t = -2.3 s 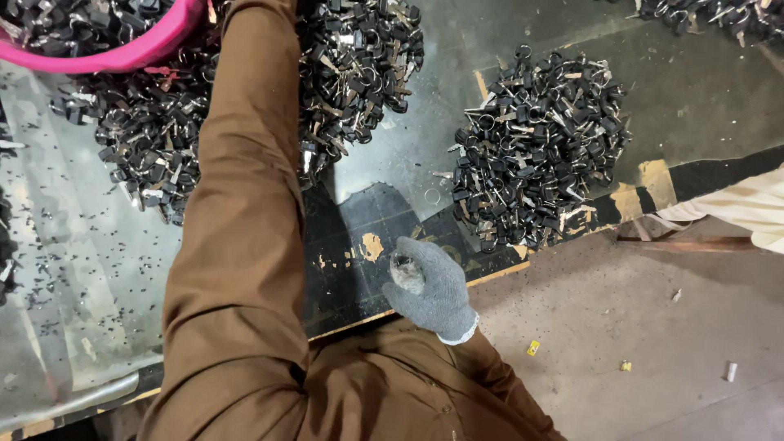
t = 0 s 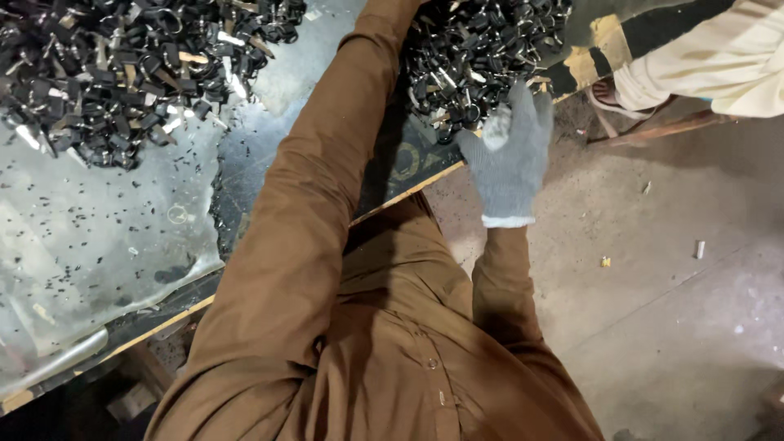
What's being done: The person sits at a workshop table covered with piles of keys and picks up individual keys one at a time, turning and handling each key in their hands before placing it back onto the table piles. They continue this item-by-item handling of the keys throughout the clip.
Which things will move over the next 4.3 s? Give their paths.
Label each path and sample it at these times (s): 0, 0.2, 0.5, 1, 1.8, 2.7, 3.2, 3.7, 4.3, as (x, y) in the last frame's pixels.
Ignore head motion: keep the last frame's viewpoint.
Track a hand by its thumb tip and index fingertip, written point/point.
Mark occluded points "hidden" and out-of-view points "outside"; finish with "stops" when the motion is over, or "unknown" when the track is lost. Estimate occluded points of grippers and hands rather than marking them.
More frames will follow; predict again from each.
heap of black-headed keys: (484, 55) (484, 62) (478, 69) (467, 74) (437, 69) stops
small blade with tape-wrapped handle: (497, 126) (483, 120) (444, 133) (463, 136) (378, 171) (345, 192) hidden hidden hidden
black-headed keys on a ring: hidden hidden hidden hidden hidden (312, 221) (306, 156) (303, 177) (300, 170)
right hand: (454, 130)/(516, 82) (449, 138)/(511, 74) (417, 145)/(467, 76) (442, 137)/(477, 91) (358, 178)/(362, 145) (326, 203)/(314, 169) (335, 185)/(335, 155) (318, 207)/(317, 197) (315, 206)/(306, 193)

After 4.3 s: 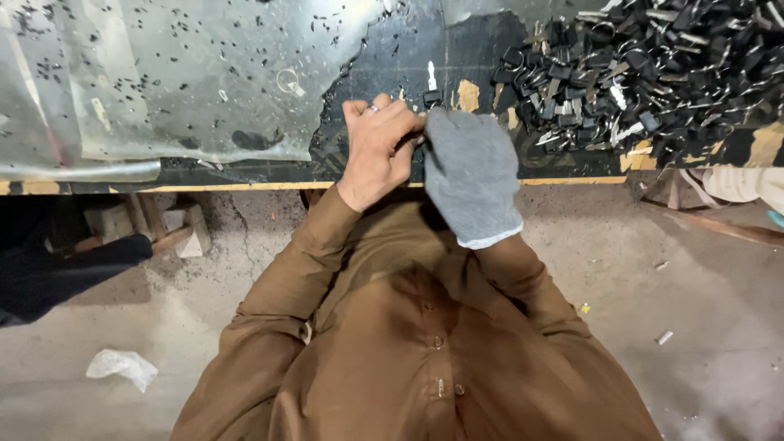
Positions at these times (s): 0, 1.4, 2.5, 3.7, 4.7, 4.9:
black-headed keys on a ring: (431, 98) (421, 175) (419, 106) hidden hidden hidden
left hand: (414, 136)/(422, 126) (416, 184)/(408, 149) (395, 139)/(408, 130) (430, 114)/(447, 94) (425, 130)/(430, 121) (416, 111)/(431, 93)
right hand: (430, 146)/(431, 128) (428, 189)/(443, 129) (429, 142)/(426, 122) (465, 135)/(492, 108) (438, 135)/(440, 124) (435, 127)/(439, 110)

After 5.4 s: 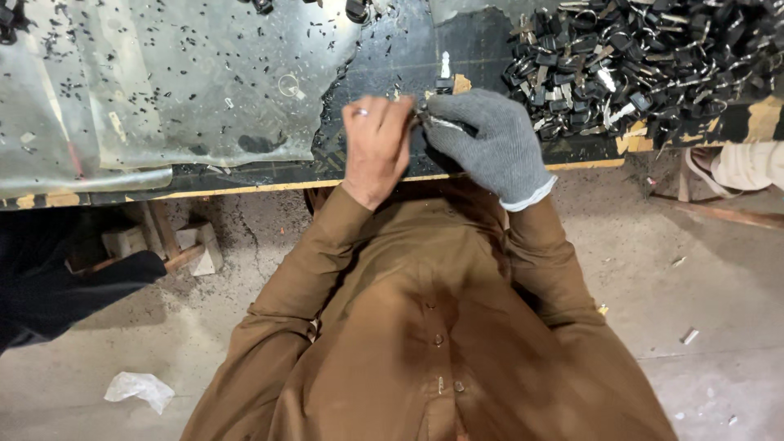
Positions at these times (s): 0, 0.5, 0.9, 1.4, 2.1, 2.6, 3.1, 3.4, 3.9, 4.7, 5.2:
small blade with tape-wrapped handle: (443, 124) (457, 141) (468, 155) (435, 142) (434, 128) hidden hidden hidden (503, 149) (505, 139) (490, 156)
black-headed keys on a ring: (441, 88) (401, 104) (431, 173) (413, 98) (422, 93) (416, 78) (420, 89) (402, 97) (424, 152) hidden hidden
black-headed keys on a ring: hidden hidden hidden hidden hidden hidden hidden hidden hidden (533, 56) (389, 97)
left hand: (401, 128)/(408, 95) (396, 137)/(392, 106) (430, 196)/(423, 177) (408, 124)/(406, 111) (405, 121)/(408, 111) (392, 109)/(387, 69) (394, 128)/(392, 99) (390, 135)/(384, 103) (401, 149)/(408, 108) (509, 60)/(558, 38) (393, 99)/(390, 82)
right hand: (428, 135)/(427, 112) (416, 136)/(416, 106) (440, 170)/(455, 122) (436, 143)/(439, 113) (430, 133)/(432, 106) (428, 140)/(430, 115) (412, 135)/(408, 113) (407, 150)/(406, 121) (510, 148)/(518, 94) (474, 153)/(512, 96) (454, 165)/(483, 128)

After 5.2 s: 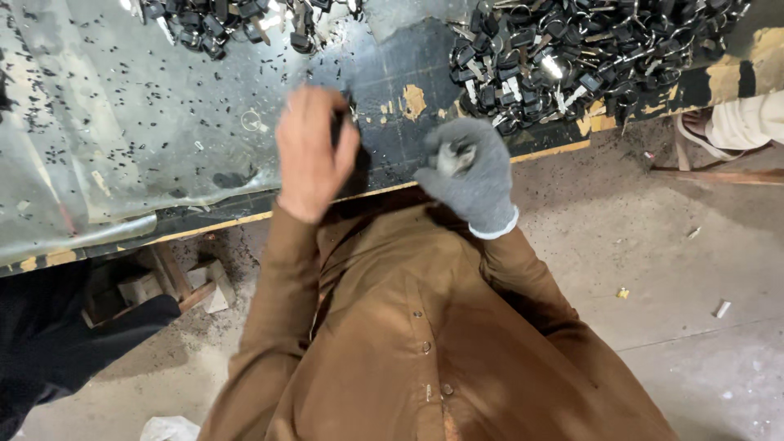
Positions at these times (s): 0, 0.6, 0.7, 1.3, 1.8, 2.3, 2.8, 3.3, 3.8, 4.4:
small blade with tape-wrapped handle: (454, 157) (409, 152) (410, 141) (398, 134) (386, 147) (379, 149) (410, 152) (441, 115) (403, 138) (393, 133)
black-headed keys on a ring: (344, 116) (400, 113) (399, 115) (393, 102) (380, 104) (366, 114) (377, 163) (402, 148) (385, 113) (379, 107)
left hand: (350, 118)/(342, 102) (384, 133)/(379, 119) (377, 143)/(379, 130) (376, 133)/(378, 121) (367, 135)/(335, 98) (353, 139)/(338, 112) (369, 178)/(360, 144) (382, 174)/(394, 151) (371, 137)/(374, 125) (376, 132)/(374, 123)
right hand: (421, 171)/(442, 131) (406, 156)/(406, 127) (405, 149)/(407, 126) (393, 139)/(390, 121) (397, 159)/(390, 128) (389, 160)/(380, 133) (391, 181)/(393, 108) (410, 127)/(419, 76) (400, 148)/(398, 116) (386, 138)/(385, 116)

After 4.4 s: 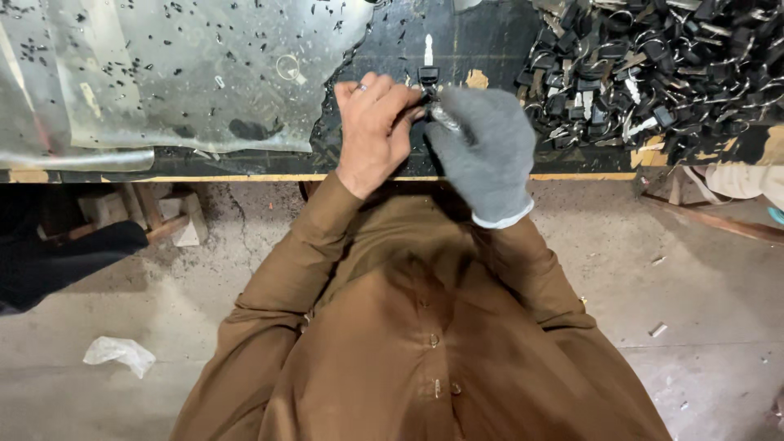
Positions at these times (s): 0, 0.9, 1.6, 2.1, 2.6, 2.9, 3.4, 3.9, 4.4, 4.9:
small blade with tape-wrapped handle: (443, 119) hidden hidden (502, 160) (515, 154) (477, 158) (515, 196) (465, 151) (456, 129) hidden
black-headed keys on a ring: (429, 82) (428, 74) (397, 87) (443, 125) hidden hidden hidden hidden hidden hidden
black-headed keys on a ring: hidden hidden hidden hidden hidden (425, 140) (452, 182) (441, 90) (439, 90) (440, 77)
left hand: (417, 109)/(420, 99) (411, 116)/(402, 76) (392, 133)/(388, 100) (400, 95)/(408, 56) (471, 59)/(520, 27) (440, 130)/(435, 121) (434, 187)/(445, 165) (421, 118)/(428, 104) (417, 121)/(420, 97) (425, 119)/(430, 104)
right hand: (433, 122)/(441, 98) (423, 125)/(424, 97) (405, 135)/(403, 107) (525, 135)/(533, 100) (488, 173)/(530, 106) (444, 168)/(473, 128) (479, 170)/(492, 160) (452, 154)/(467, 129) (443, 133)/(451, 116) (433, 121)/(438, 110)

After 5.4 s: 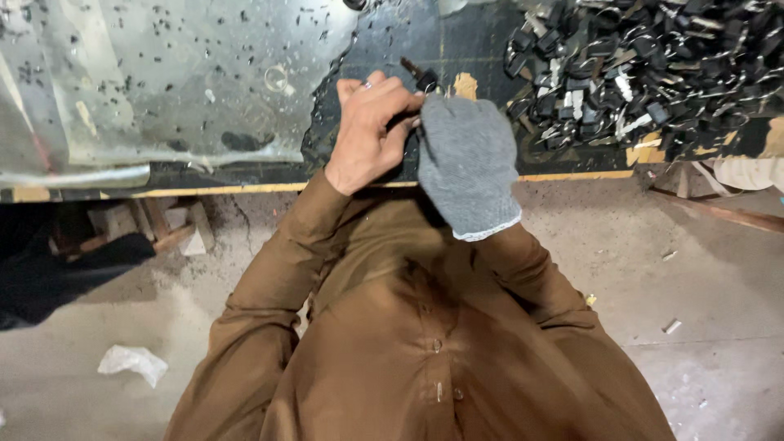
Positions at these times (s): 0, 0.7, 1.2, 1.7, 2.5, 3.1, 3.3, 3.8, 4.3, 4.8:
small blade with tape-wrapped handle: hidden hidden hidden hidden (472, 160) (458, 141) (453, 135) (448, 131) (444, 126) hidden
black-headed keys on a ring: (425, 82) (424, 76) (406, 91) (400, 88) hidden hidden hidden hidden hidden hidden
black-headed keys on a ring: hidden hidden hidden hidden (448, 151) (456, 80) (431, 89) (421, 88) (419, 87) (418, 78)
left hand: (413, 122)/(417, 110) (407, 121)/(401, 80) (390, 131)/(386, 100) (393, 148)/(383, 115) (440, 139)/(444, 132) (423, 111)/(447, 90) (416, 120)/(415, 107) (409, 127)/(419, 116) (409, 117)/(413, 101) (409, 117)/(415, 97)
right hand: (428, 130)/(430, 120) (424, 131)/(421, 97) (408, 151)/(407, 120) (410, 142)/(409, 116) (438, 164)/(474, 132) (472, 111)/(499, 87) (448, 143)/(459, 110) (433, 130)/(431, 103) (435, 132)/(444, 102) (424, 124)/(427, 107)

